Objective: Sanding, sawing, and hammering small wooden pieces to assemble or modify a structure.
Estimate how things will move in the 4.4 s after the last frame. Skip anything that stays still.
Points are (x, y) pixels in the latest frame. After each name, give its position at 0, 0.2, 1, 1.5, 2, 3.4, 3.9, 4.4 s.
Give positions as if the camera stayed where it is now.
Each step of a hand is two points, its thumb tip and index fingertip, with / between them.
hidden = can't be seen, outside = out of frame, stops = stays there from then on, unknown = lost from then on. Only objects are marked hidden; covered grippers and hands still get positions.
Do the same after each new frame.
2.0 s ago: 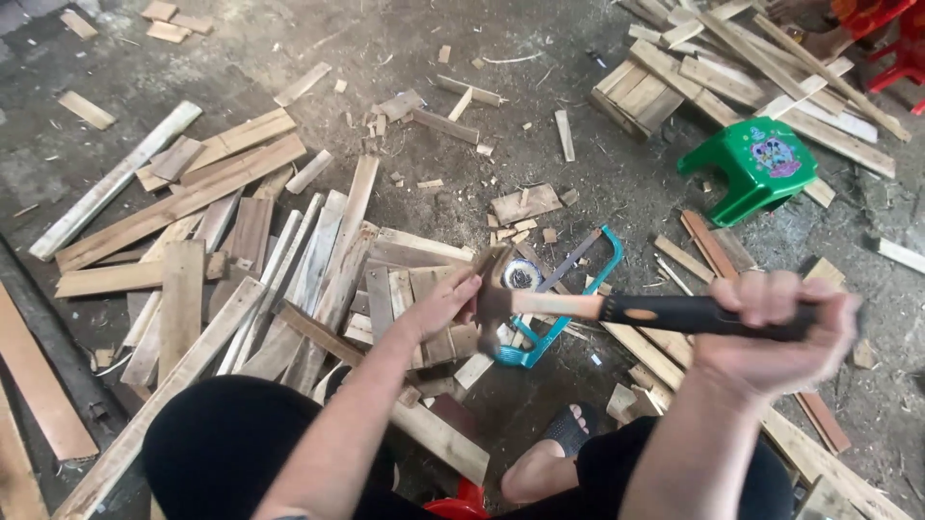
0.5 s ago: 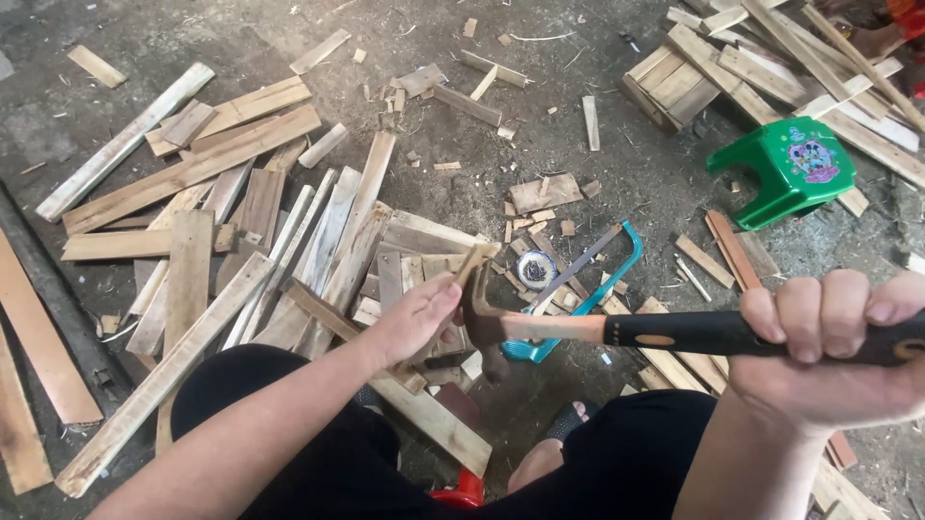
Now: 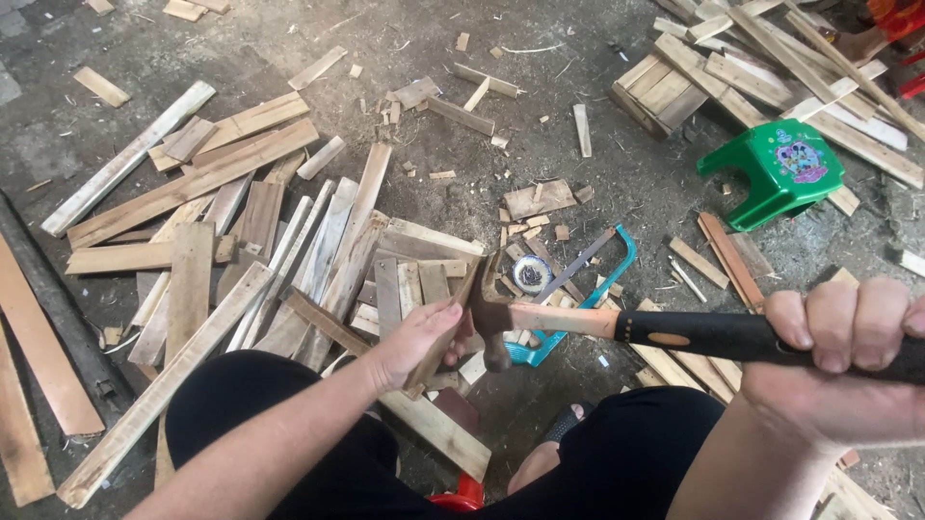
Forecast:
claw hammer with black grip: (679, 332) (676, 331) (561, 356) (472, 378) (619, 348) (667, 349) (675, 355) (620, 353)
short tan wooden block: (445, 329) (452, 336) (437, 344) (435, 331) (430, 310) (460, 288) (460, 288) (437, 300)
left hand: (459, 308)/(472, 323) (463, 313)/(475, 338) (443, 312)/(469, 325) (428, 303)/(455, 318) (436, 295)/(447, 286) (548, 330)/(549, 330) (476, 276)/(468, 271) (442, 331)/(407, 298)
right hand: outside/(917, 336) outside/(902, 329) (730, 431)/(652, 365) (490, 461)/(472, 459) (875, 433)/(786, 363) (720, 372)/(690, 362) (740, 367)/(697, 363) (683, 341)/(661, 341)

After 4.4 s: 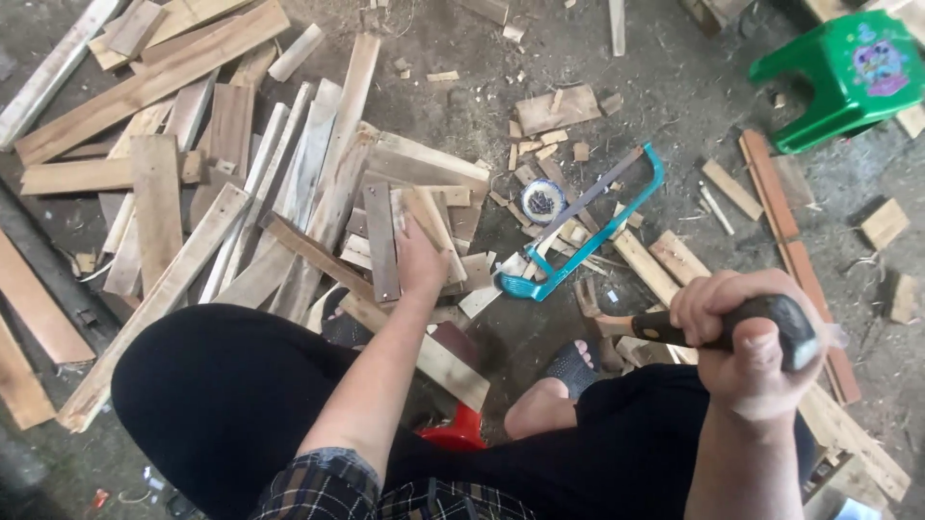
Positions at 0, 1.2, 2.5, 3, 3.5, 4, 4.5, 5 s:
claw hammer with black grip: (662, 326) (670, 334) (665, 320) (682, 330) (657, 310) (617, 267) (463, 198) (420, 192)
short tan wooden block: (435, 235) (544, 358) stops
nailed wooden slat panel: (400, 234) (424, 226) (465, 160) (443, 162) (496, 184) (471, 191) (414, 227) (393, 225)
gray-brown wooden slat: hidden (450, 222) hidden (476, 152) (523, 204) (501, 207) (420, 226) (426, 248)
pale narrow wooden slat: hidden (419, 226) hidden (438, 164) (494, 187) (469, 195) hidden hidden
left hand: (446, 254)/(407, 215) (407, 237)/(403, 239) (433, 195)/(468, 212) (441, 198)/(417, 187) (468, 215)/(439, 222) (446, 210)/(427, 221) (393, 183)/(369, 156) (444, 198)/(430, 164)
right hand: (757, 328)/(717, 313) (762, 313)/(731, 300) (901, 290)/(789, 283) outside/(827, 292) outside/(804, 273) (835, 217)/(727, 208) (444, 168)/(438, 195) (398, 177)/(402, 192)

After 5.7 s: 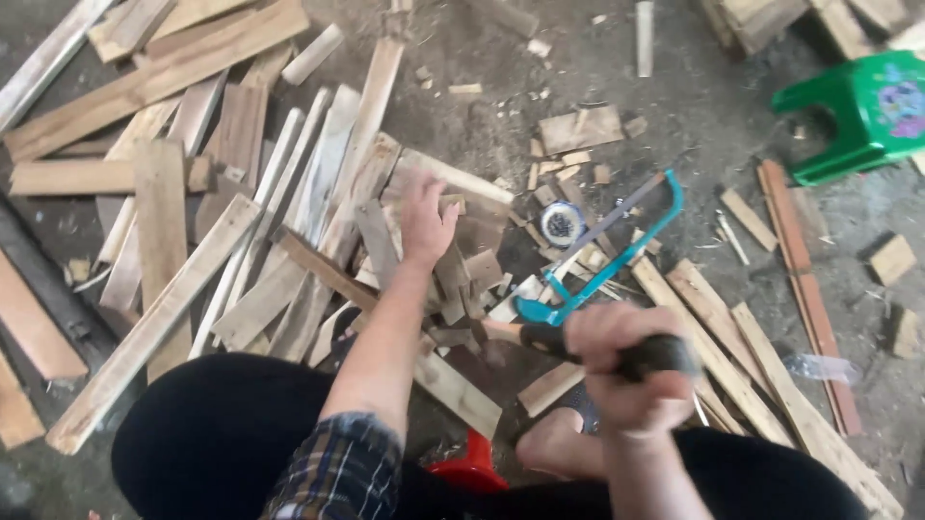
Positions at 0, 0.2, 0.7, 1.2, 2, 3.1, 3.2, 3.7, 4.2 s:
claw hammer with black grip: (556, 341) (695, 373) (887, 456) (921, 439) (850, 447) (810, 433) (814, 434) (800, 433) (810, 431)
nailed wooden slat panel: (426, 253) (431, 263) (431, 263) (431, 263) (431, 263) (431, 263) (428, 265) (433, 244) (506, 278)
gray-brown wooden slat: (452, 277) (452, 277) (452, 277) (452, 277) (484, 283) (526, 361) stops
pale narrow wooden slat: hidden (414, 250) (414, 250) (414, 250) (414, 250) (414, 250) (414, 250) (442, 245) (514, 296)
left hand: (455, 210)/(446, 189) (523, 238)/(532, 249) (590, 309)/(588, 315) (585, 227)/(574, 218) (461, 260)/(455, 219) (453, 263)/(464, 250) (423, 266)/(387, 242) (418, 238)/(402, 241) (505, 263)/(500, 257)
right hand: (678, 382)/(622, 348) outside/(826, 385) outside/(912, 482) outside outside outside/(887, 405) outside/(879, 404) outside/(869, 394) outside/(903, 400)

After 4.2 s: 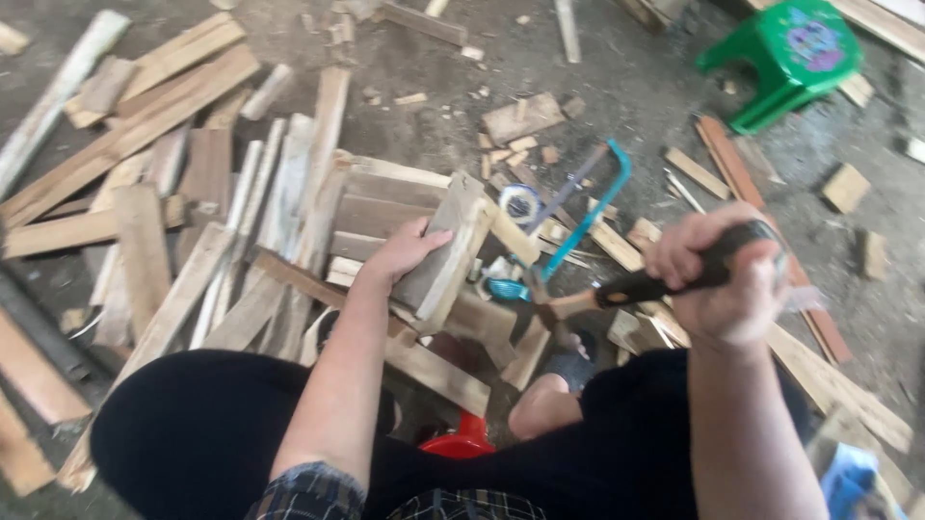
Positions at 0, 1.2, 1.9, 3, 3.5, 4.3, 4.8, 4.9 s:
claw hammer with black grip: (636, 287) (601, 265) (491, 255) (503, 205) (508, 204) (478, 202) (458, 223) (450, 236)
nailed wooden slat panel: (451, 253) (462, 281) (425, 270) (420, 270) (414, 244) (405, 216) stops
pale narrow wooden slat: (460, 267) (451, 297) (412, 281) (409, 283) (419, 256) (402, 234) stops
left hand: (444, 237)/(443, 235) (472, 268)/(460, 258) (445, 251)/(433, 228) (447, 251)/(437, 229) (406, 217)/(395, 193) (419, 236)/(385, 211) stops
right hand: (763, 248)/(704, 247) (708, 198)/(642, 214) (535, 196)/(514, 213) (551, 114)/(518, 148) (584, 94)/(543, 129) (537, 118)/(508, 147) (448, 221)/(438, 231) (508, 215)/(474, 222)

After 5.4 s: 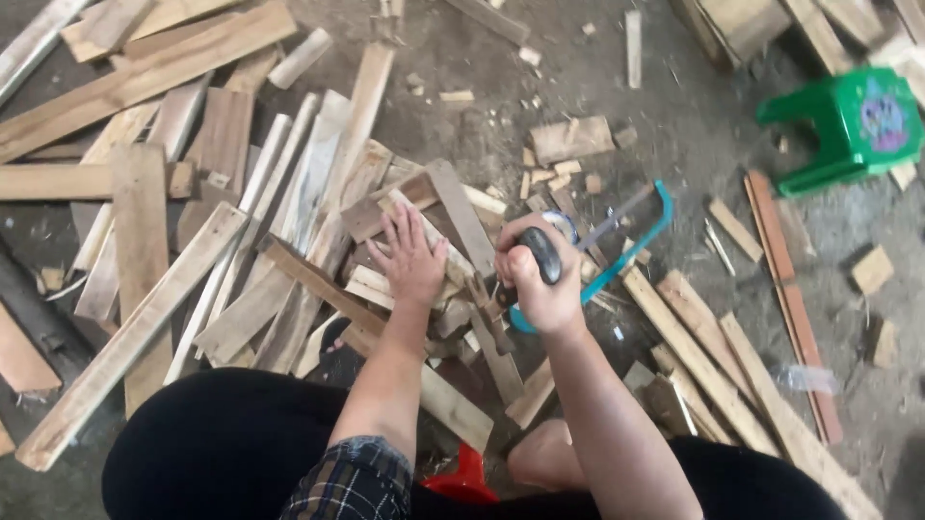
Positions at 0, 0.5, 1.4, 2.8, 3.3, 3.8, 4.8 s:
claw hammer with black grip: (517, 277) (437, 218) (525, 314) (759, 472) (789, 481) (757, 474) (748, 447)
nailed wooden slat panel: (437, 217) (401, 212) (440, 222) stops
pale narrow wooden slat: (435, 243) (410, 219) (444, 266) (428, 241) (502, 284) (515, 385) (515, 385)
left hand: (444, 243)/(411, 210) (436, 247)/(412, 210) (436, 229)/(405, 199) (446, 262)/(453, 238) (489, 309)/(485, 305) (583, 357)/(572, 351) (575, 230)/(557, 239)
right hand: (515, 246)/(497, 252) (405, 210)/(407, 218) (549, 357)/(519, 332) outside outside/(890, 517) outside/(826, 500) (777, 470)/(770, 461)

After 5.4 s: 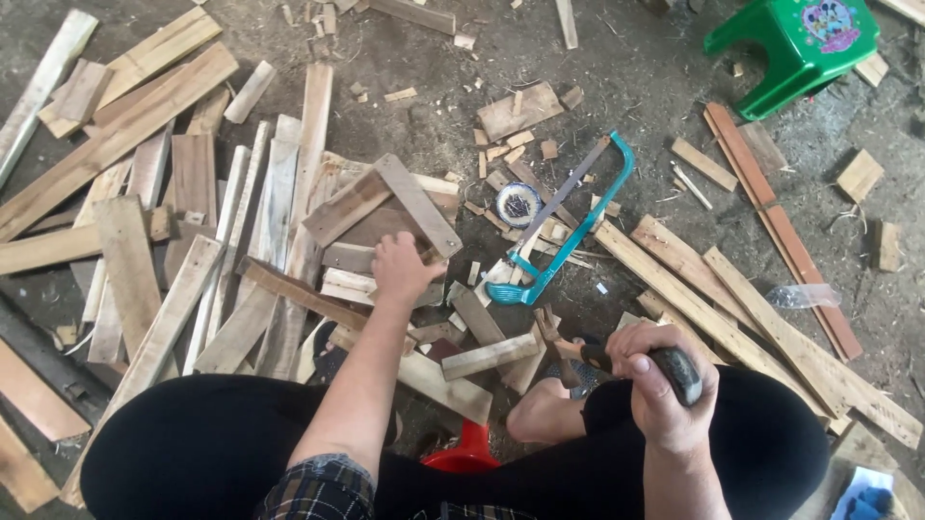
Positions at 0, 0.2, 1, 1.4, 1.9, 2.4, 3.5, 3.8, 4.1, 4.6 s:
claw hammer with black grip: (604, 357) (589, 365) (504, 308) (453, 217) (433, 193) (434, 187) (426, 219) (426, 197) (404, 190) (414, 182)
left hand: (444, 268)/(410, 246) (432, 271)/(415, 251) (428, 239)/(397, 214) (434, 237)/(404, 213) (438, 235)/(407, 212) (433, 234)/(408, 214) (440, 213)/(429, 182) stops
right hand: (634, 361)/(629, 357) (620, 362)/(618, 358) (550, 247)/(527, 264) (463, 117)/(457, 150) (426, 68)/(436, 94) (417, 58)/(425, 75) (436, 129)/(437, 152) (428, 94)/(429, 123) (386, 84)/(391, 112) (404, 70)/(412, 102)

